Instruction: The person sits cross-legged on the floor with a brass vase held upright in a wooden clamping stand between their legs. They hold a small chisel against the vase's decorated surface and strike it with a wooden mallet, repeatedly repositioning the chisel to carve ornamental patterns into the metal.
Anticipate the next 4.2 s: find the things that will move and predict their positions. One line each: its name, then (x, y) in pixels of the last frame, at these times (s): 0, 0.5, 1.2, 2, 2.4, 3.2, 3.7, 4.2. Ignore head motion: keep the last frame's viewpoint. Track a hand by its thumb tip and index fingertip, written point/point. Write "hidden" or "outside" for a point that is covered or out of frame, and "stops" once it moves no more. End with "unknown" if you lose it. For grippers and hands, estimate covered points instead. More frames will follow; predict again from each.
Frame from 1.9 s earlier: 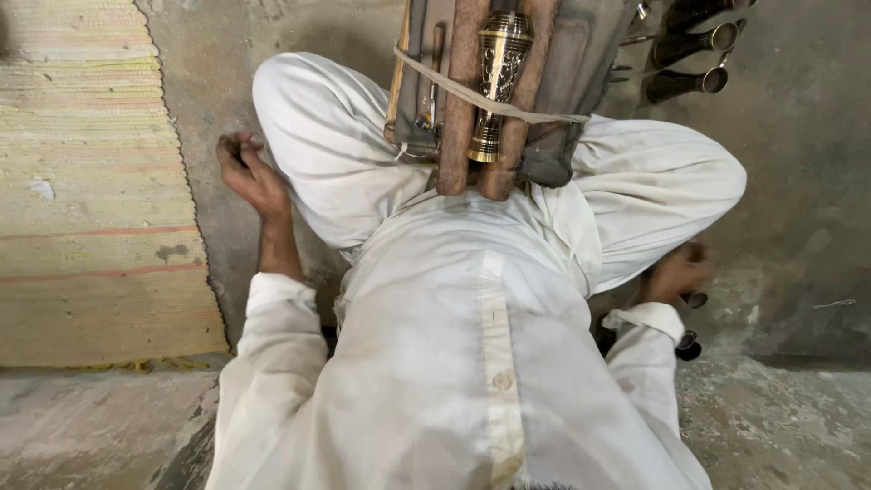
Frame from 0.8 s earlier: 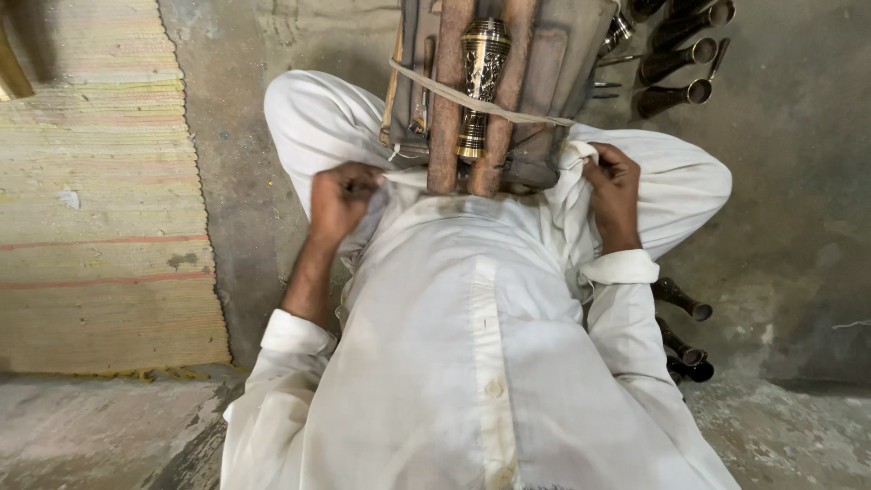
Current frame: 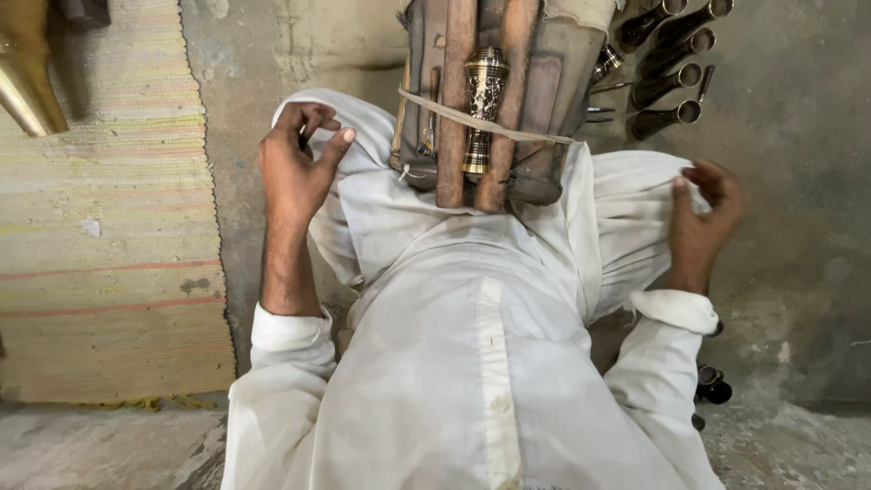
small wooden-handled chisel: hidden hidden hidden (449, 55) (498, 44) (403, 77) (533, 80) (541, 94)
dark wooden mallet stick: hidden hidden hidden hidden (775, 222) (527, 34) (617, 79) (662, 108)
engraved brass vase: (482, 109) (482, 109) (482, 109) (482, 109) (482, 109) (499, 114) (498, 124) (498, 124)
left hand: (349, 132)/(323, 120) (426, 120)/(414, 118) (401, 90)/(402, 78) (461, 78)/(458, 43) (507, 64)/(508, 21) (420, 100)/(409, 68) (529, 100)/(543, 58) (535, 106)/(553, 76)
right hand: (678, 180)/(697, 166) (574, 163)/(581, 139) (749, 202)/(767, 196) (642, 271)/(647, 277) (735, 218)/(737, 225) (495, 84)/(517, 18) (589, 69)/(588, 55) (679, 133)/(690, 96)

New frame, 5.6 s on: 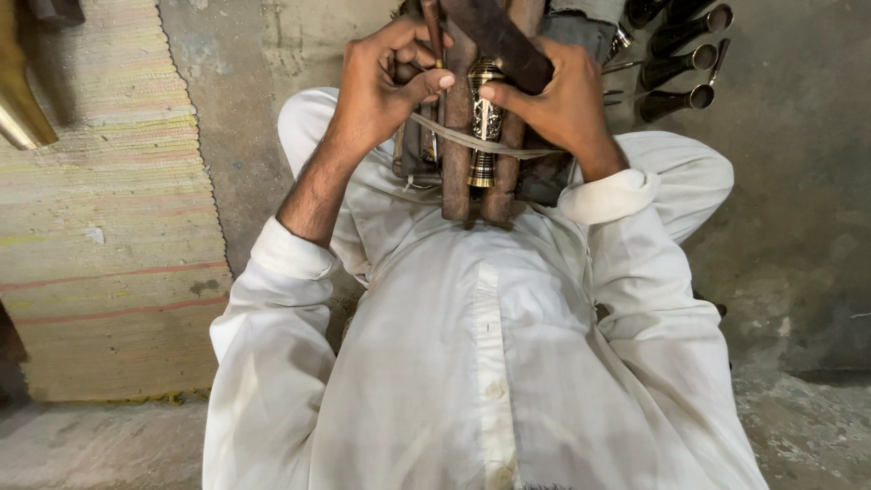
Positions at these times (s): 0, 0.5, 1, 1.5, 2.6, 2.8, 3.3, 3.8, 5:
small wooden-handled chisel: (437, 49) (487, 68) (490, 71) (491, 71) (487, 77) (474, 74) (486, 86) stops
dark wooden mallet stick: (501, 38) (587, 65) (642, 23) (630, 15) (615, 24) (625, 32) (615, 28) (606, 33) hidden
left hand: (449, 72)/(445, 40) (490, 89)/(486, 39) (490, 91)/(481, 44) (488, 92)/(485, 47) (490, 98)/(481, 52) (482, 95)/(473, 57) (484, 107)/(479, 68) stops
right hand: (483, 92)/(509, 67) (549, 87)/(556, 56) (632, 38)/(652, 13) (669, 35)/(682, 36) (671, 31)/(688, 28) (678, 47)/(693, 35) (649, 35)/(666, 37) (648, 38)/(665, 38) (681, 39)/(688, 38)

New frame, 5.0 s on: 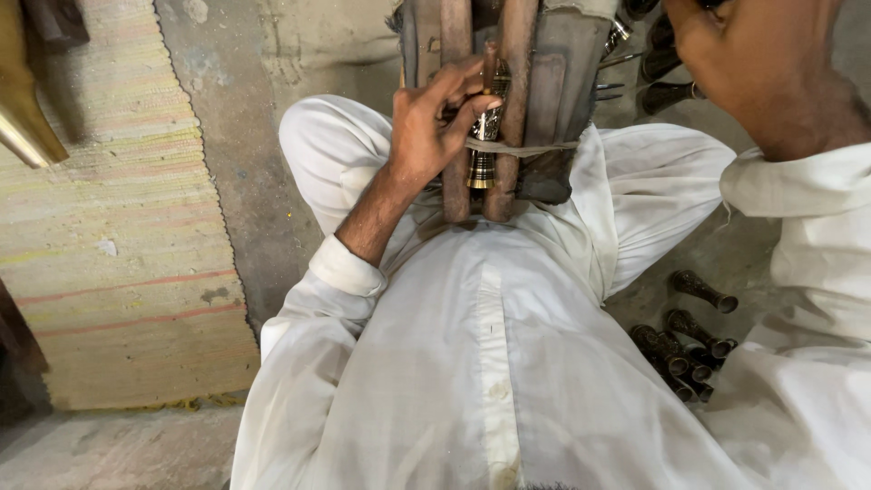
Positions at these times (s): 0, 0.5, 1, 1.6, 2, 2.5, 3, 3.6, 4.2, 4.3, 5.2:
small wooden-handled chisel: (489, 79) (514, 75) (534, 96) (535, 95) (535, 95) (535, 96) (520, 93) (412, 55) (528, 101) stops
dark wooden mallet stick: hidden (636, 68) (704, 82) (647, 102) (642, 106) (666, 102) (659, 114) (504, 35) (594, 136) (594, 146) (617, 151)
left hand: (486, 102)/(479, 60) (506, 97)/(508, 47) (521, 115)/(543, 77) (522, 113)/(542, 77) (523, 111)/(545, 78) (522, 112)/(549, 79) (508, 107)/(530, 77) (426, 75)/(418, 42) (514, 121)/(544, 84) (510, 125)/(537, 90) (513, 121)/(535, 94)
right hand: (692, 23)/(699, 22) (617, 112)/(634, 82) (635, 125)/(659, 103) (651, 126)/(677, 96) (639, 122)/(665, 104) (657, 123)/(679, 97) (664, 131)/(677, 108) (478, 87)/(498, 57) (565, 173)/(578, 140) (564, 183)/(588, 152) (611, 182)/(639, 150)

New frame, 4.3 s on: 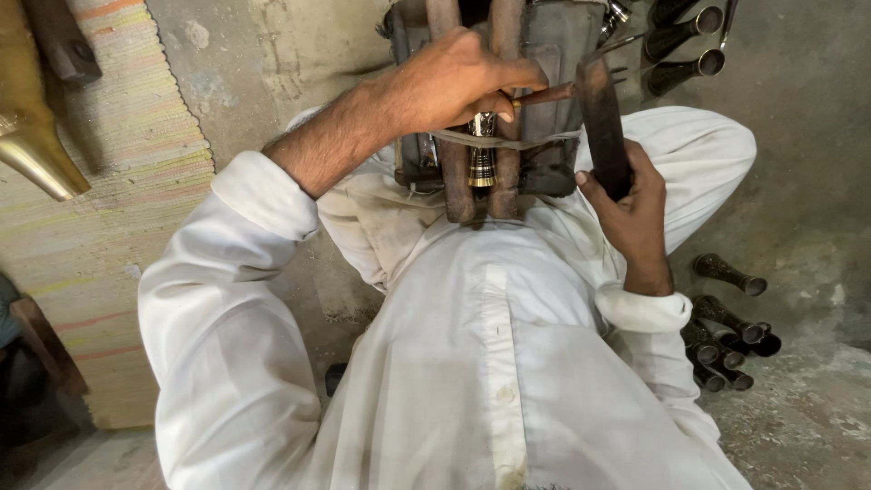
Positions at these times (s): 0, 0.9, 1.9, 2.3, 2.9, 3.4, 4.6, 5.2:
small wooden-handled chisel: (528, 99) (529, 100) (526, 106) (524, 100) (455, 47) (423, 57) (521, 59) (525, 60)
dark wooden mallet stick: (604, 133) (628, 136) (632, 156) (651, 136) (590, 83) (492, 23) (653, 45) (662, 54)
left hand: (514, 120)/(539, 82) (517, 115)/(537, 86) (512, 117)/(536, 90) (510, 116)/(533, 84) (469, 70)/(458, 25) (442, 82)/(423, 41) (517, 83)/(521, 38) (519, 82)/(529, 38)
right hand: (576, 174)/(598, 141) (624, 169)/(650, 133) (629, 175)/(662, 141) (646, 166)/(673, 128) (560, 135)/(571, 110) (476, 83)/(489, 76) (657, 62)/(667, 35) (664, 71)/(684, 42)

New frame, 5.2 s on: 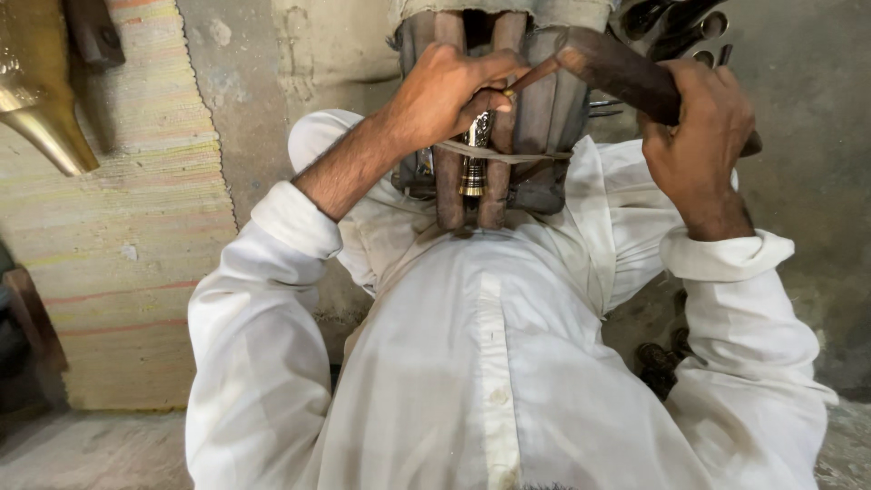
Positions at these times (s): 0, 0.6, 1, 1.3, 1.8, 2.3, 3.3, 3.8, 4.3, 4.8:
small wooden-handled chisel: (520, 84) (520, 80) (490, 81) (491, 80) (494, 82) (496, 83) (492, 76) (462, 92) (462, 89) (466, 86)
dark wooden mallet stick: (651, 90) (699, 70) (630, 85) (656, 35) (647, 40) (671, 22) (656, 31) (594, 46) hidden hidden
left hand: (513, 104)/(524, 65) (512, 100)/(522, 58) (490, 103)/(489, 63) (487, 104)/(486, 63) (488, 104)/(488, 62) (490, 104)/(493, 62) (491, 100)/(490, 56) (473, 110)/(456, 76) stops
right hand: (653, 106)/(671, 81) (654, 103)/(684, 75) (613, 124)/(644, 106) (621, 70)/(647, 49) (660, 53)/(658, 25) (687, 61)/(674, 23) (668, 58)/(673, 19) (608, 88)/(622, 43) unknown

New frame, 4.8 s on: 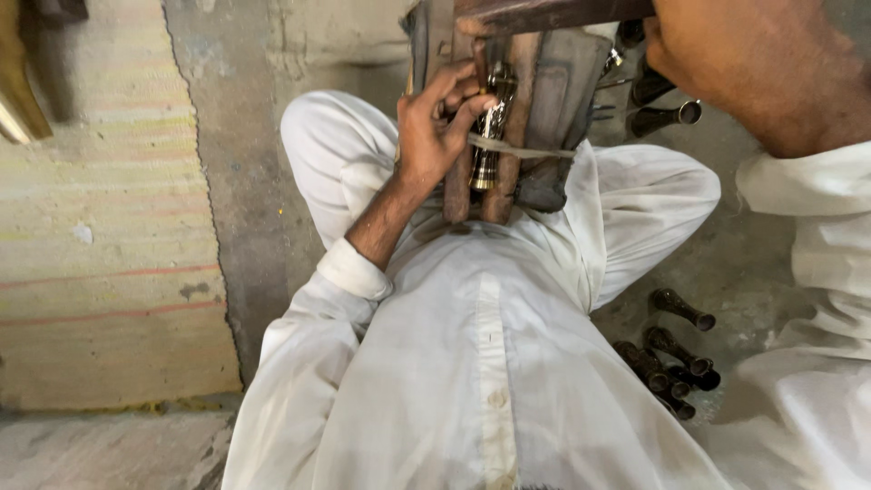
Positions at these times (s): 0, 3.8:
small wooden-handled chisel: (482, 76) (457, 94)
left hand: (486, 98)/(473, 60) (474, 108)/(451, 89)

